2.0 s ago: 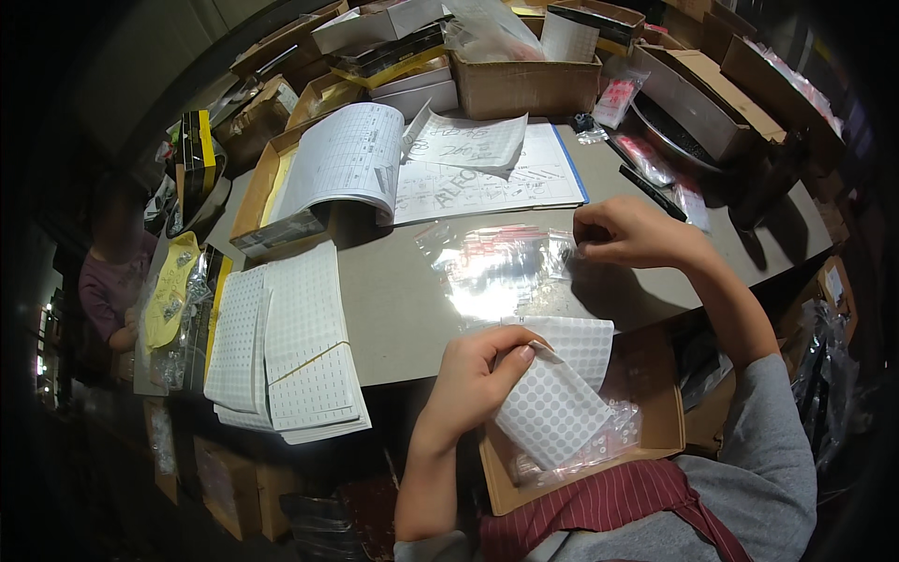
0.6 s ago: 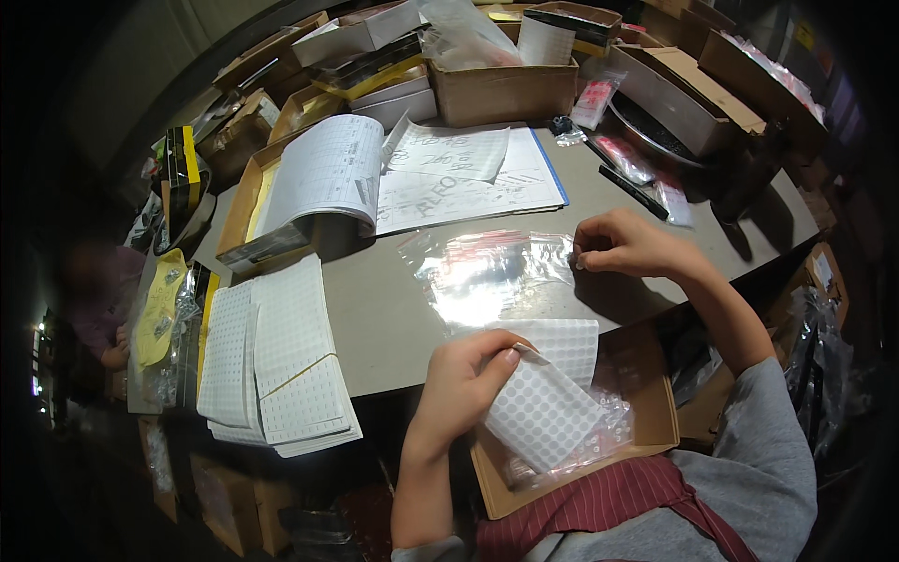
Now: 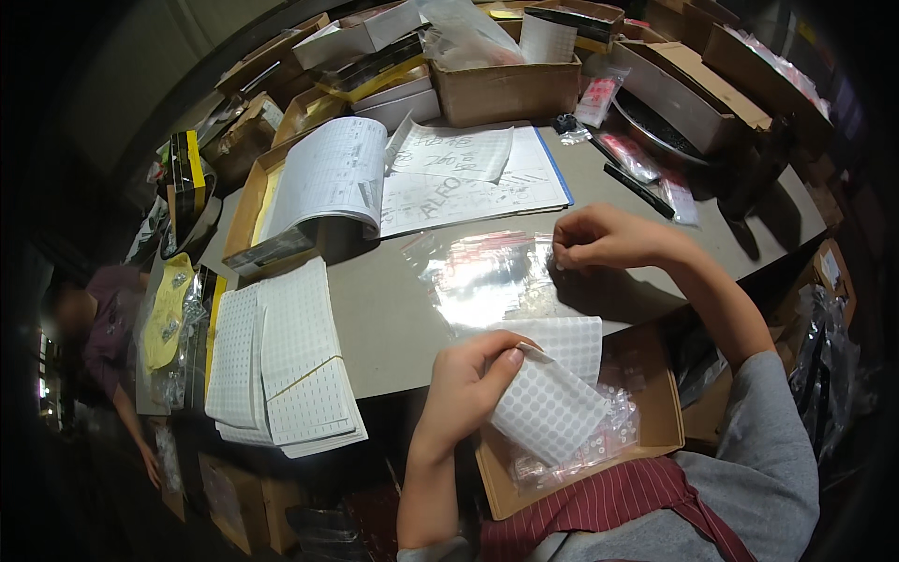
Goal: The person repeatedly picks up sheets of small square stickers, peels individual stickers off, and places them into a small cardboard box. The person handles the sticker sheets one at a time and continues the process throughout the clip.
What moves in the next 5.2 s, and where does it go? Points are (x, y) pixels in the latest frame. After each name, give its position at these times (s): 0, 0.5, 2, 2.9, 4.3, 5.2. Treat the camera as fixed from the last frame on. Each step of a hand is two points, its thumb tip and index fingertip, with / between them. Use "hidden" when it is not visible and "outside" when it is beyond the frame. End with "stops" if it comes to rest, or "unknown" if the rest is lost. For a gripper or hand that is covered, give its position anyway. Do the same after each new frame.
white sticker sheet: (551, 389) (551, 369) (561, 378) (565, 395) (559, 384) (551, 385)
small clear zip bag: (542, 257) (544, 257) (597, 255) stops
left hand: (517, 359)/(526, 347) (512, 345)/(523, 336) (508, 370)/(524, 355) (524, 387)/(524, 377) (526, 382)/(523, 369) (531, 371)/(521, 368)
right hand: (563, 262)/(567, 262) (561, 265)/(571, 244) (605, 327)/(588, 286) (594, 360)/(582, 326) (595, 368)/(585, 344) (585, 364)/(575, 343)

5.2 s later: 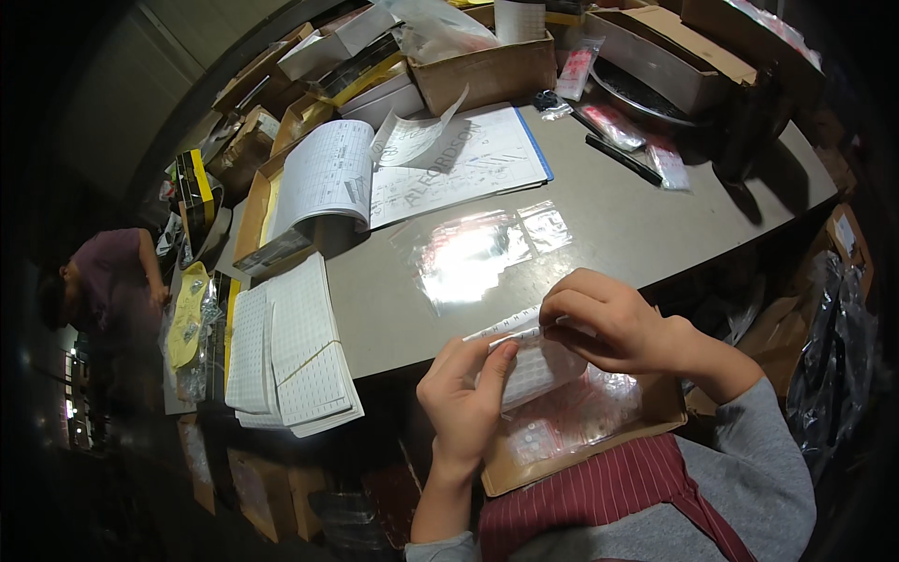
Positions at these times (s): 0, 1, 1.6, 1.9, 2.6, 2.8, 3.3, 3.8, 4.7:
small clear zip bag: (545, 226) (545, 226) (545, 226) (545, 226) (545, 226) (545, 226) (545, 226) (565, 220) (571, 277)
small clear zip bag: hidden hidden hidden (509, 239) (520, 234) (524, 232) (537, 227) (537, 227) hidden
left hand: (508, 346)/(500, 344) (482, 369)/(484, 354) (485, 338)/(484, 329) (495, 334)/(488, 327) (496, 336)/(493, 332) (493, 333)/(487, 333) stops
right hand: (566, 339)/(552, 317) (577, 315)/(550, 278) (536, 270)/(528, 257) (523, 231)/(525, 216) (527, 217)/(527, 205) (542, 252)/(532, 230) (536, 343)/(522, 330) (584, 229)/(588, 211) (596, 260)/(598, 210)

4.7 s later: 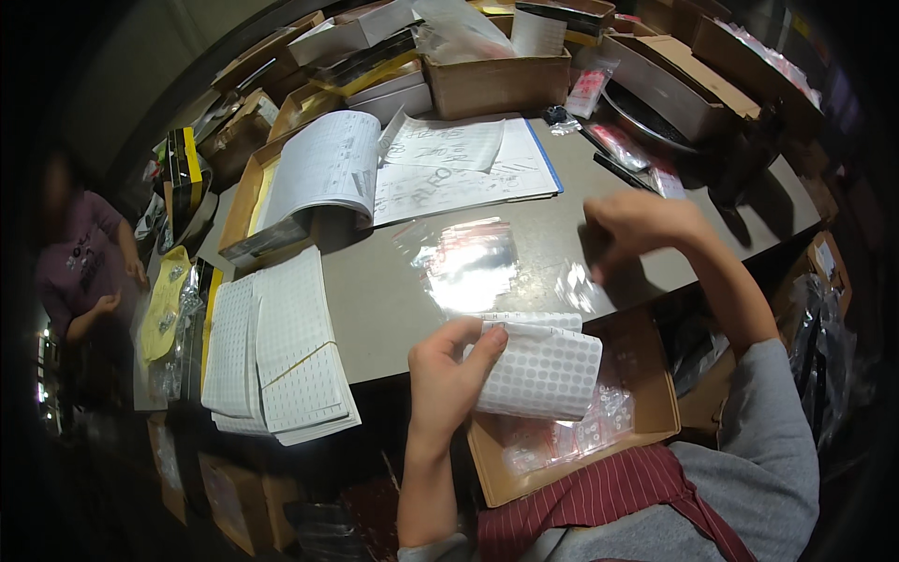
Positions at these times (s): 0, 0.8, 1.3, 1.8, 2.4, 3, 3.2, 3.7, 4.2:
white sticker sheet: (539, 368) (530, 367) (537, 361) (536, 360) (535, 371) (536, 364) (535, 365) (534, 364) (508, 376)
small clear zip bag: hidden hidden (536, 230) (557, 230) (586, 231) (548, 246) (546, 241) (587, 314) (599, 368)
small clear zip bag: hidden hidden hidden (511, 248) (530, 251) (530, 251) (530, 251) (567, 266) hidden
left hand: (501, 334)/(494, 335) (488, 331)/(478, 337) (494, 329)/(485, 337) (494, 329)/(487, 333) (493, 343)/(489, 336) (493, 341)/(492, 334) (492, 343)/(491, 339) (492, 341)/(490, 343) (454, 358)/(456, 346)
right hand: (597, 274)/(600, 226) (553, 317)/(538, 303) (551, 237)/(562, 220) (523, 231)/(520, 218) (528, 322)/(509, 305) (546, 236)/(549, 228) (555, 261)/(560, 229) (576, 238)/(575, 224) (611, 344)/(598, 317)

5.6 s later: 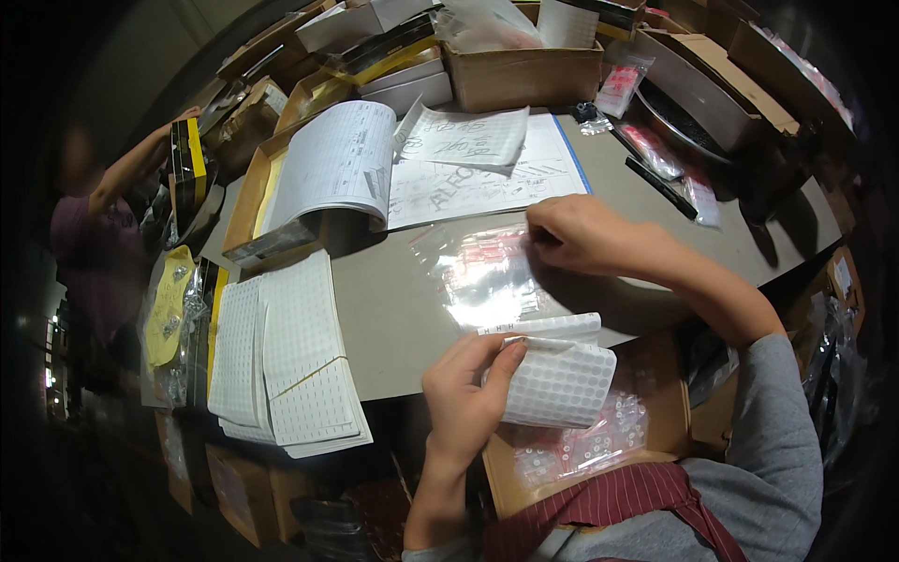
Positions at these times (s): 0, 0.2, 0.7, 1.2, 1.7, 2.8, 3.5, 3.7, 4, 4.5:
small clear zip bag: (527, 260) (547, 255) (560, 247) (610, 251) (610, 251) (605, 245) (593, 240) (622, 336) hidden hidden
left hand: (514, 349)/(510, 339) (517, 347)/(511, 341) (517, 347)/(511, 341) (501, 349)/(496, 345) stops
right hand: (541, 251)/(547, 233) (567, 237)/(573, 219) (573, 238)/(576, 217) (599, 348)/(593, 326) (601, 347)/(588, 322) (618, 261)/(628, 238) (600, 232)/(600, 212) (633, 293)/(635, 261) (593, 319)/(590, 299) (575, 257)/(575, 247)

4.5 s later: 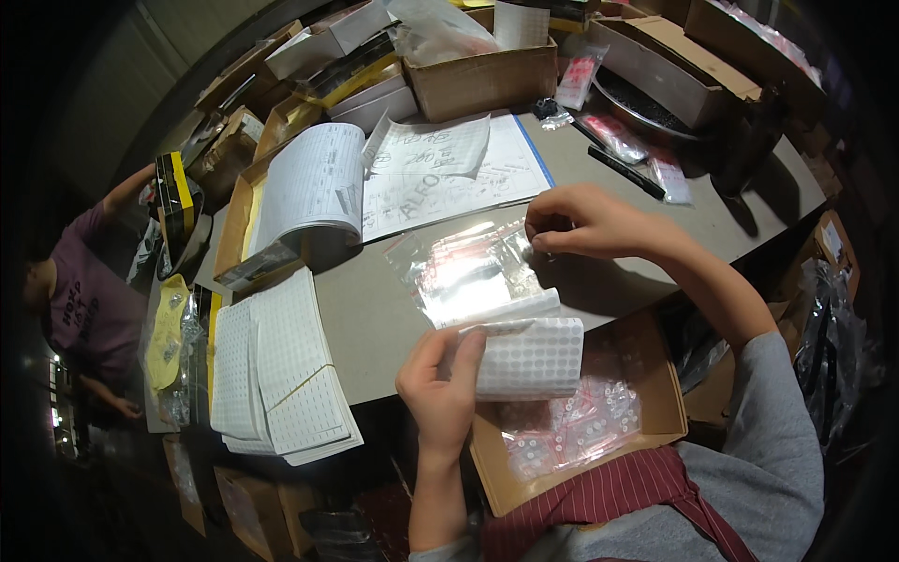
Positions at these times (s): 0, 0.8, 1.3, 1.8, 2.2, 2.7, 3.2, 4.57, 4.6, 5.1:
white sticker sheet: (527, 351) (524, 353) (522, 350) (523, 345) (523, 343) (513, 365) (525, 380) (552, 374) stops
small clear zip bag: (528, 246) (562, 224) (562, 224) (562, 224) (562, 224) (602, 275) (589, 263) hidden hidden hidden
small clear zip bag: hidden (555, 264) (555, 264) (555, 264) (555, 264) (555, 264) (547, 249) (538, 250) (537, 250) (549, 265)
left hand: (477, 338)/(472, 337) (472, 341)/(468, 339) (471, 339)/(466, 340) (466, 336)/(463, 334) (467, 337)/(464, 334) (457, 362)/(458, 349) (473, 380)/(475, 365) (507, 344)/(515, 334) stops
right hand: (544, 249)/(544, 240) (575, 303)/(580, 287) (580, 330)/(575, 308) (599, 291)/(586, 273) (573, 225)/(577, 210) (634, 310)/(612, 246) (592, 271)/(574, 244) (564, 257)/(557, 241) (565, 258)/(558, 242) (542, 230)/(546, 211)

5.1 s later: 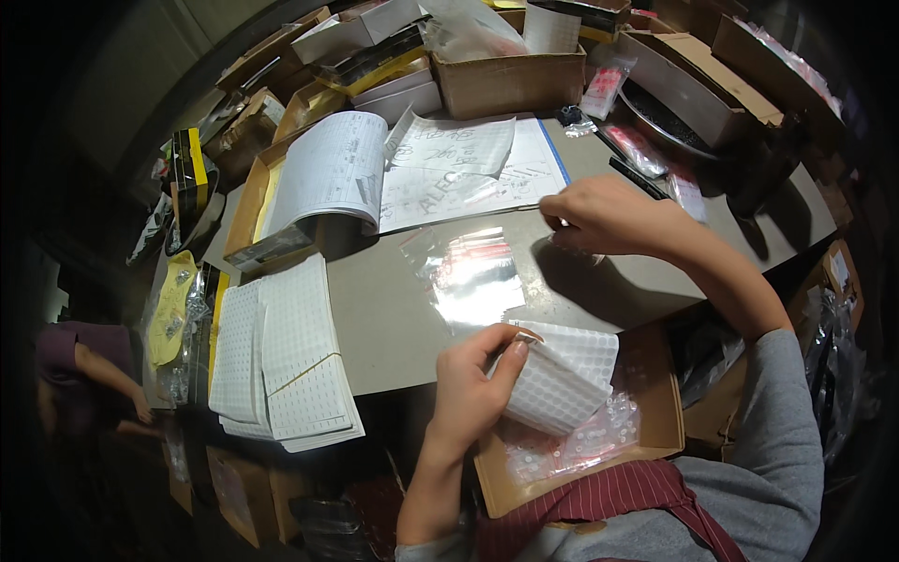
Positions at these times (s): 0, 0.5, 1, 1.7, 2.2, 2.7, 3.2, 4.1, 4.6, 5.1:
white sticker sheet: (559, 377) (566, 375) (570, 389) (600, 404) (606, 394) (603, 396) (607, 394) (607, 397) (607, 399) (542, 453)
small clear zip bag: (564, 271) (574, 288) (583, 304) hidden hidden hidden hidden hidden hidden hidden
small clear zip bag: hidden (499, 220) (584, 299) (584, 299) (584, 299) (584, 299) (574, 297) (554, 287) (562, 287) (581, 387)
left hand: (520, 347)/(526, 337) (526, 345)/(532, 337) (534, 363)/(542, 352) (586, 374)/(589, 367) (586, 353)/(585, 344) (579, 341)/(586, 344) (586, 353)/(584, 349) (588, 355)/(584, 347) (585, 360)/(582, 353) (481, 426)/(498, 420)
right hand: (560, 236)/(566, 217) (493, 203)/(505, 191) (593, 286)/(595, 271) (582, 312)/(581, 290) (621, 359)/(614, 330) (615, 365)/(608, 349) (603, 302)/(604, 284) (564, 251)/(556, 232) (579, 256)/(572, 234) (620, 370)/(577, 367)

